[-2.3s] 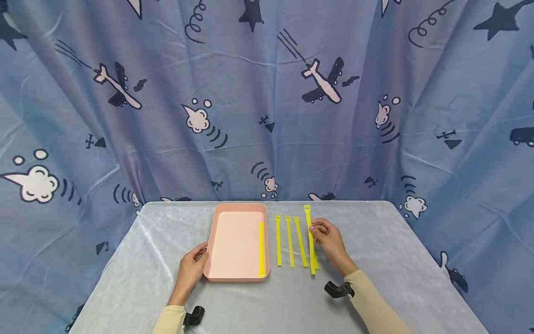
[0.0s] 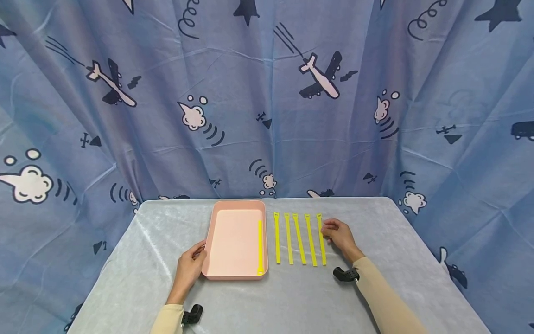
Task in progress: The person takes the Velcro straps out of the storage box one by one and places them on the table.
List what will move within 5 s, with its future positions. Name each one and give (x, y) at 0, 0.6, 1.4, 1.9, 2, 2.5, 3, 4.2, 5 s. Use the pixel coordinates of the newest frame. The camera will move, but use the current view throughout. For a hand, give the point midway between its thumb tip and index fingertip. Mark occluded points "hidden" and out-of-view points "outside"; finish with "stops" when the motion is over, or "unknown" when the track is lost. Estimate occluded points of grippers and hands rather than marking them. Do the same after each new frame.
right hand: (331, 225) (333, 225) (330, 223) (319, 222) (317, 222) (306, 223) (292, 223) (263, 235) (261, 249)

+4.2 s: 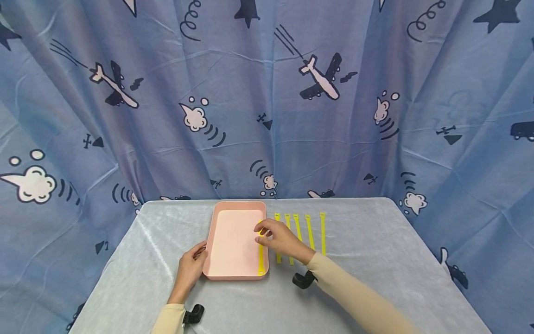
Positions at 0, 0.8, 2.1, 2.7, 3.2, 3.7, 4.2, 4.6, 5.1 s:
yellow Velcro strap: (261, 249) (261, 249) (253, 250) (250, 250) (250, 251) (248, 245) (243, 239) (247, 238) (260, 236)
right hand: (264, 235) (261, 249) (258, 254) (257, 254) (253, 252) (251, 246) (249, 236) (252, 230) (265, 225)

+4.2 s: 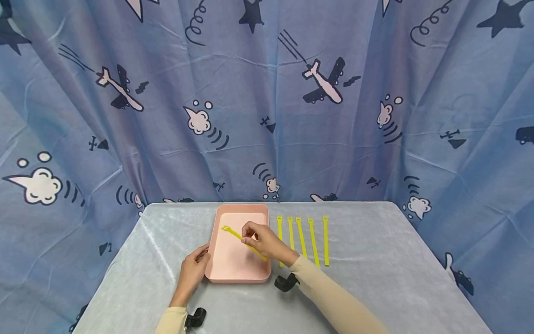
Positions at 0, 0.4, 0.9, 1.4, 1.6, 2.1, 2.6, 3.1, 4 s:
yellow Velcro strap: (245, 242) (250, 241) (263, 239) (281, 236) (289, 235) (309, 236) (325, 236) (335, 238) (341, 241)
right hand: (252, 239) (254, 232) (268, 228) (288, 225) (296, 224) (316, 225) (333, 225) (344, 227) (348, 230)

